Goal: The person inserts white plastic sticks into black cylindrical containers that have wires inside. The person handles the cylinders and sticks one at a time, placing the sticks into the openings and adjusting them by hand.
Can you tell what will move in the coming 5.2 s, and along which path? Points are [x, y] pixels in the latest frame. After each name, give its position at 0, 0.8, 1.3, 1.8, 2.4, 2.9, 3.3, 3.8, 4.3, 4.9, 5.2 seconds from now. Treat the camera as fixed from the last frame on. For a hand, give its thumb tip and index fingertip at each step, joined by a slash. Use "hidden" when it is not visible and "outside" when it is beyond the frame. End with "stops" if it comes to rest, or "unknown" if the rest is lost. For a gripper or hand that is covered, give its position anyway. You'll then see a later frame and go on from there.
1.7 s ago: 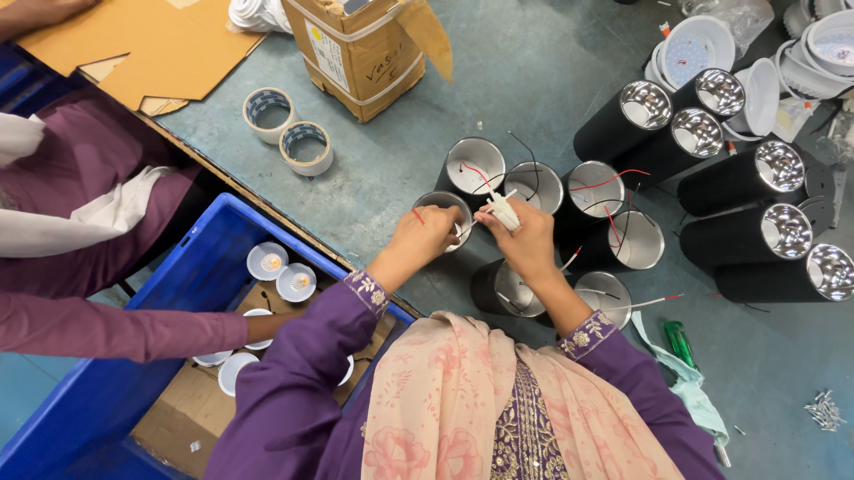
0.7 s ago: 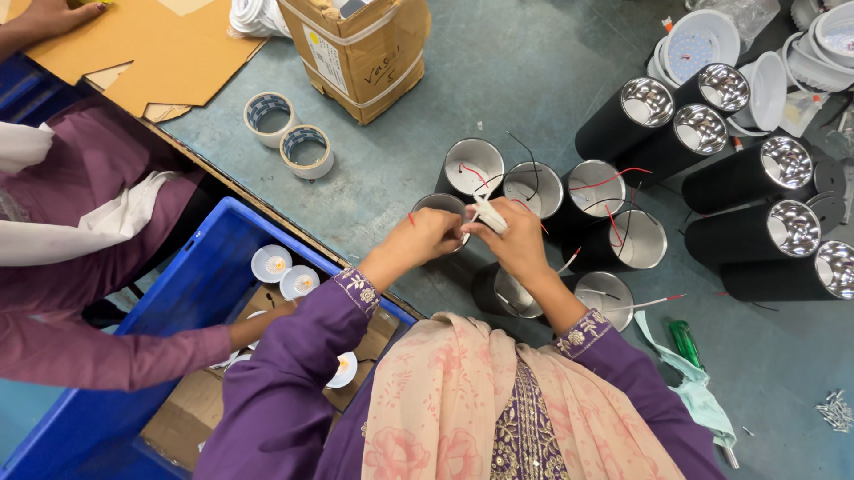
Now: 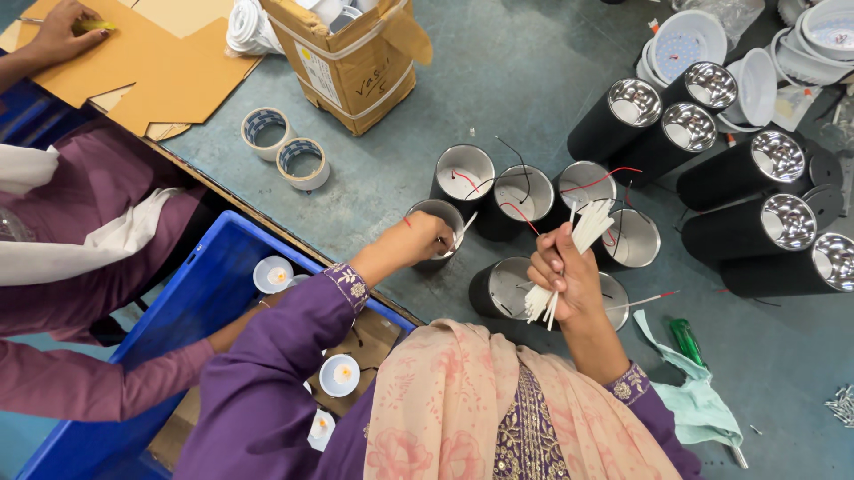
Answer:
bundle of white plastic sticks: [568, 260] [581, 265] [585, 266] [583, 266] [539, 230] [485, 204] [506, 199] [551, 216] [533, 219] [552, 213] [544, 213]
single white plastic stick: [463, 232] [470, 210] [453, 227] [459, 232] [459, 228] [460, 222] [459, 226] hidden hidden [454, 239] [454, 239]
single white plastic stick: hidden hidden hidden hidden hidden hidden hidden hidden [475, 216] [503, 203] [497, 203]
left hand: [441, 252]/[448, 246] [448, 245]/[447, 231] [445, 243]/[447, 243] [449, 243]/[448, 240] [451, 239]/[453, 235] [459, 236]/[444, 230] [454, 240]/[443, 226] [506, 261]/[503, 260] [436, 215]/[441, 205] [436, 220]/[439, 214] [441, 223]/[444, 218]
right hand: [573, 227]/[552, 246] [579, 233]/[559, 250] [581, 234]/[562, 251] [579, 233]/[561, 250] [504, 237]/[501, 235] [472, 212]/[479, 211] [485, 201]/[484, 207] [549, 192]/[521, 200] [495, 211]/[495, 210] [520, 196]/[517, 199] [514, 195]/[511, 198]

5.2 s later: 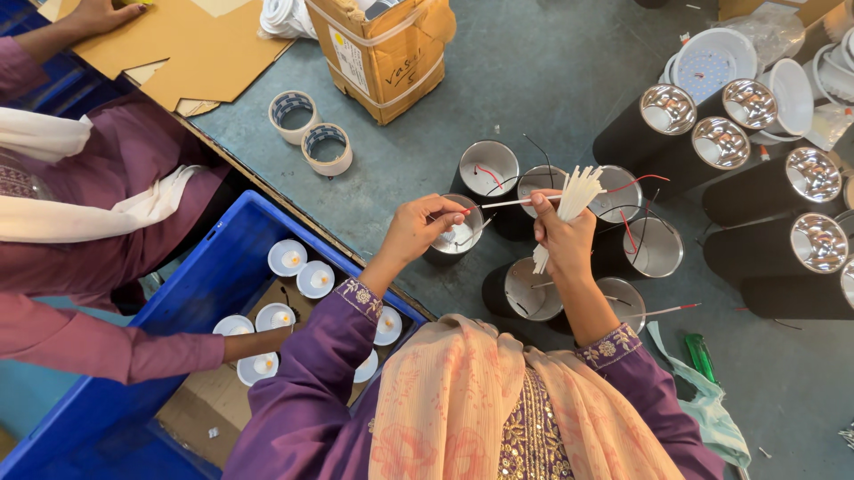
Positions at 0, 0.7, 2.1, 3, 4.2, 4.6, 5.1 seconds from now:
bundle of white plastic sticks: [566, 215] [564, 214] [513, 193] [490, 196] [529, 187] [535, 194] [533, 195]
single white plastic stick: [519, 201] [517, 203] [516, 185] [488, 197] [468, 208] [480, 211] [479, 207]
left hand: [461, 218]/[464, 213] [463, 221]/[465, 215] [467, 214]/[471, 200] [461, 215]/[458, 196] [441, 220]/[439, 217] [444, 230]/[431, 225] [451, 227]/[437, 221]
right hand: [537, 195]/[534, 198] [533, 196]/[528, 200] [498, 190]/[501, 184] [477, 201]/[479, 196] [496, 198]/[499, 183] [504, 200]/[503, 191] [500, 204]/[501, 195]

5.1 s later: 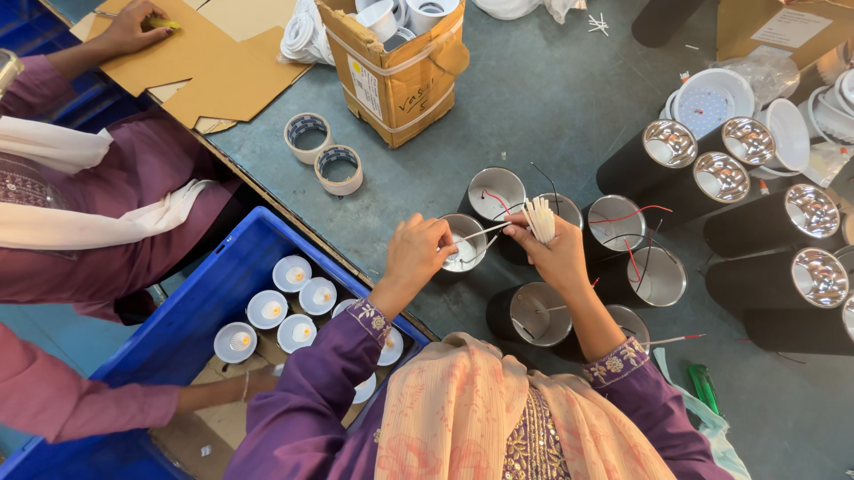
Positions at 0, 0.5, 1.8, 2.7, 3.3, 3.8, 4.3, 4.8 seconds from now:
bundle of white plastic sticks: [540, 221] [518, 228] [546, 237] [575, 241] [583, 240] [585, 241] [571, 241] [570, 238]
single white plastic stick: [487, 231] [480, 225] [491, 230] [491, 248] [499, 224] [490, 234] [488, 232] [497, 229]
left hand: [458, 249]/[445, 243] [461, 238]/[461, 233] [458, 242]/[461, 233] [461, 244]/[461, 241] [457, 233]/[458, 230] [459, 242]/[462, 236] [451, 240]/[451, 236] [469, 241]/[470, 235]
right hand: [508, 229]/[509, 220] [499, 220]/[500, 214] [516, 230]/[524, 214] [542, 226]/[544, 223] [549, 225]/[550, 223] [553, 225]/[553, 224] [541, 228]/[541, 226] [542, 226]/[540, 224]

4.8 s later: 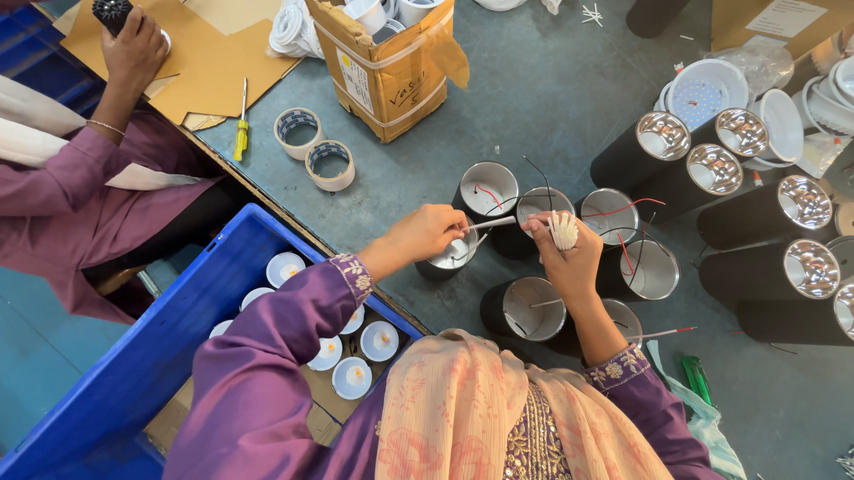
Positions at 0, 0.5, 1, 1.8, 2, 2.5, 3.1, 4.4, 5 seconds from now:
bundle of white plastic sticks: [562, 232] [559, 229] [543, 227] [543, 225] [547, 226] [556, 228] [555, 229] [545, 228] [500, 209]
single white plastic stick: [490, 224] [472, 223] [480, 222] [464, 191] [470, 218] [467, 215] [472, 216] [472, 231] [471, 218]
left hand: [462, 236]/[463, 231] [458, 236]/[446, 228] [459, 231]/[457, 226] [452, 221]/[452, 217] [446, 227]/[449, 223] [445, 231]/[447, 222] [439, 232]/[443, 228] [451, 237]/[449, 236] [461, 225]/[460, 224]
right hand: [534, 221]/[532, 219] [529, 220]/[529, 218] [516, 224]/[516, 215] [516, 224]/[516, 216] [520, 225]/[520, 216] [529, 226]/[527, 220] [527, 228]/[526, 222] [521, 230]/[519, 222] [490, 215]/[488, 213]

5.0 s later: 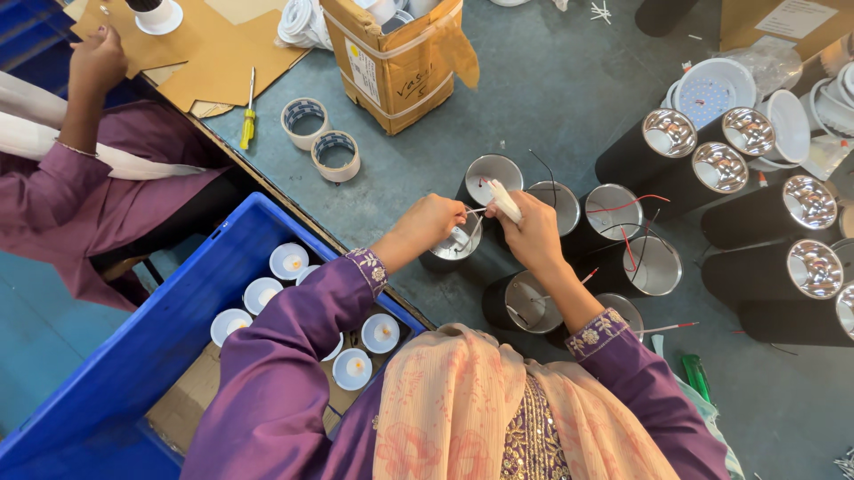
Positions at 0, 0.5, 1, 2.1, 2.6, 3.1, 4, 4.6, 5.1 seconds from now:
bundle of white plastic sticks: [504, 201] [483, 204] [664, 217] [677, 363] [625, 317] [599, 308] [681, 341] [686, 346] [701, 330]
black cylinder with wires: [451, 240] [451, 240] [451, 240] [451, 240] [451, 240] [451, 240] [490, 267] [464, 262] [402, 122]
black cylinder with wires: [523, 301] [523, 301] [523, 301] [523, 301] [523, 301] [523, 301] [523, 301] [509, 312] [464, 128]
single white plastic stick: [471, 235] [471, 235] [471, 235] [471, 235] [471, 235] [471, 235] [516, 278] [494, 264] [406, 42]
single white plastic stick: [475, 211] [465, 214] [455, 210] [454, 212] [454, 212] [454, 212] [494, 244] [467, 240] [345, 18]
left hand: [465, 218]/[464, 217] [457, 221]/[450, 217] [453, 231]/[453, 207] [473, 260]/[467, 241] [568, 327]/[564, 316] [545, 303]/[548, 300] [498, 300]/[500, 290] [493, 289]/[474, 285] [430, 96]/[392, 104]
right hand: [494, 207]/[492, 206] [492, 211]/[487, 196] [633, 193]/[626, 191] [655, 342]/[636, 343] [648, 301]/[616, 299] [623, 288]/[593, 290] [690, 321]/[661, 325] [693, 325]/[666, 329] [709, 305]/[682, 309]

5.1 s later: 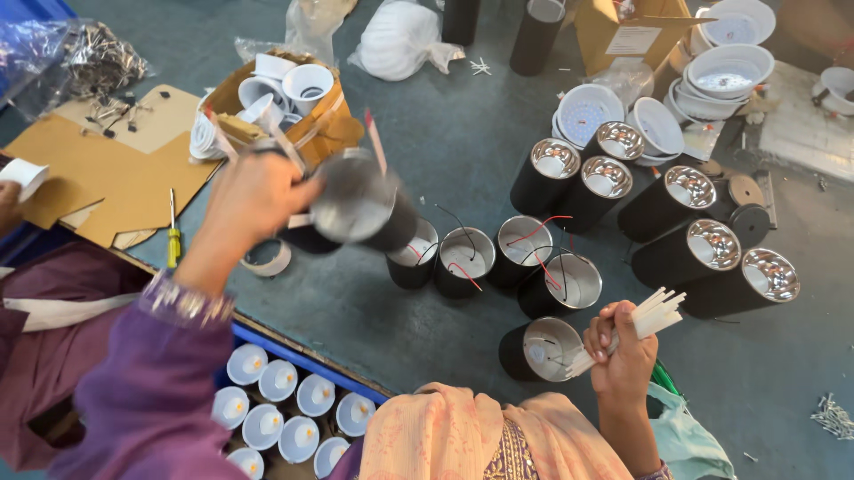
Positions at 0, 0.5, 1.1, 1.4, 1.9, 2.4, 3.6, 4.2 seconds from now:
bundle of white plastic sticks: [627, 331] [677, 395] [688, 371] [701, 405] [689, 401] [659, 409] [637, 389] [592, 379]
black cylinder with wires: [304, 213] [424, 144] [432, 150] stops
black cylinder with wires: [363, 204] [475, 148] [490, 148] stops
black cylinder with wires: [542, 351] [542, 351] [542, 351] [540, 350] [546, 260] [480, 189] [489, 193] [489, 193]
black cylinder with wires: [560, 285] [560, 285] [560, 285] [560, 285] [560, 285] [560, 285] [551, 351] [554, 351]
single white plastic stick: [287, 147] [452, 101] [461, 119] stops
single white plastic stick: [224, 141] [417, 90] [424, 117] stops
left hand: [322, 186]/[291, 200] [463, 127]/[447, 121] [528, 280]/[504, 271] [524, 330]/[503, 323] [494, 240]/[480, 245] [458, 169]/[448, 196] [540, 386]/[542, 370] [539, 373]/[535, 365]
right hand: [626, 305]/[607, 315] [678, 366]/[654, 371] [683, 349]/[661, 353] [698, 379]/[674, 383] [685, 373]/[664, 383] [662, 385]/[638, 388] [675, 369]/[646, 365] [606, 356]/[584, 363]

